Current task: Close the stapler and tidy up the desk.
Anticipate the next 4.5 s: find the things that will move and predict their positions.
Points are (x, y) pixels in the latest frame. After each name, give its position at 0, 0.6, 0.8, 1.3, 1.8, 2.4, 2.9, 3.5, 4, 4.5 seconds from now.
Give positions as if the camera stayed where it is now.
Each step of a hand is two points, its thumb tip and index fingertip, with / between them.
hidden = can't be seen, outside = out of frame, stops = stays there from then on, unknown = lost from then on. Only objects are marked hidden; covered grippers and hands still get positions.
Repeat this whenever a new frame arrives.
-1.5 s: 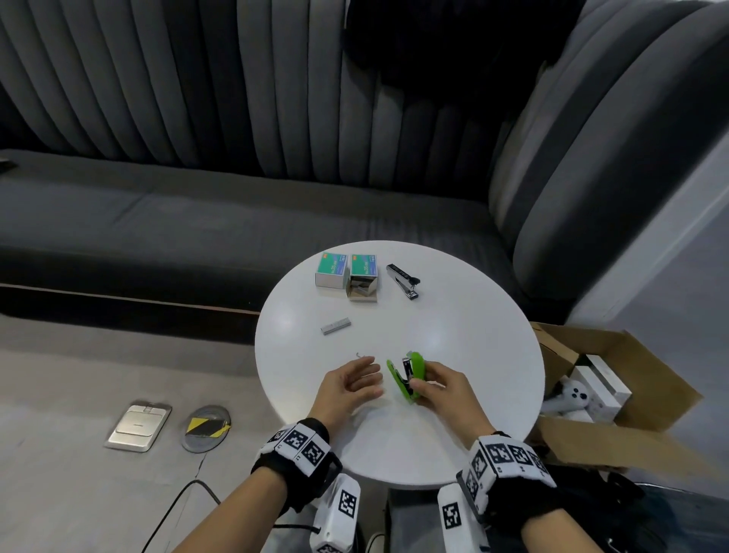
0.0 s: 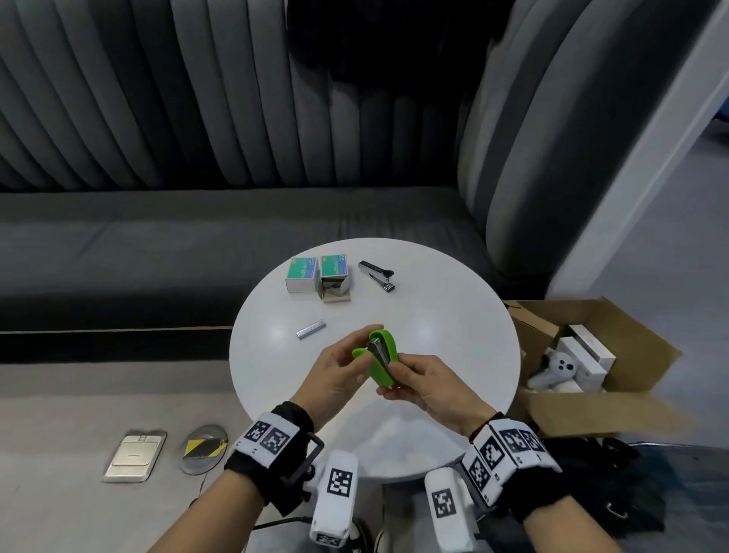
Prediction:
green stapler: (379, 357) (385, 344) (388, 343) (387, 344) (389, 361) (396, 377) (424, 364) (437, 328) (438, 347) (425, 341)
left hand: (372, 356)/(383, 329) (373, 354)/(376, 322) (370, 353)/(375, 323) (350, 327)/(376, 337) (376, 344)/(389, 350) (384, 359)/(395, 363) (368, 364)/(374, 356) (384, 360)/(367, 322) (354, 368)/(332, 333) (311, 340)/(311, 330)
right hand: (387, 362)/(370, 364) (373, 356)/(376, 328) (379, 356)/(378, 322) (392, 355)/(391, 320) (387, 370)/(384, 342) (390, 387)/(391, 359) (424, 374)/(425, 356) (440, 337)/(441, 323) (441, 355)/(442, 345) (421, 339)/(415, 324)

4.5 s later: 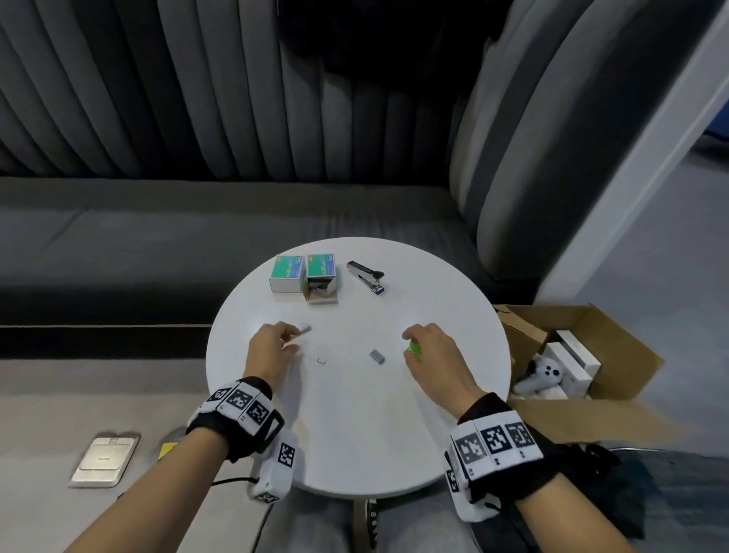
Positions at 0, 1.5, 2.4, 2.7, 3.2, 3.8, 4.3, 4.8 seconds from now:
green stapler: (415, 348) hidden (418, 350) (418, 335) (422, 289) (404, 274) (399, 274) (398, 277)
long strip of staples: (300, 331) (303, 311) hidden hidden (299, 315) stops
short strip of staples: (377, 357) (377, 357) (317, 318) stops
left hand: (294, 344)/(295, 333) (308, 335)/(305, 330) (313, 322)/(312, 314) (341, 329)/(333, 313) (385, 349)/(371, 306) (385, 350)/(373, 306) (385, 351)/(373, 307) (384, 356)/(371, 307)
right hand: (410, 347)/(404, 330) (332, 316)/(334, 309) (424, 360)/(418, 336) (418, 343)/(421, 324) (422, 296)/(427, 276) (399, 283)/(412, 271) (388, 282)/(404, 275) (403, 301)/(421, 282)

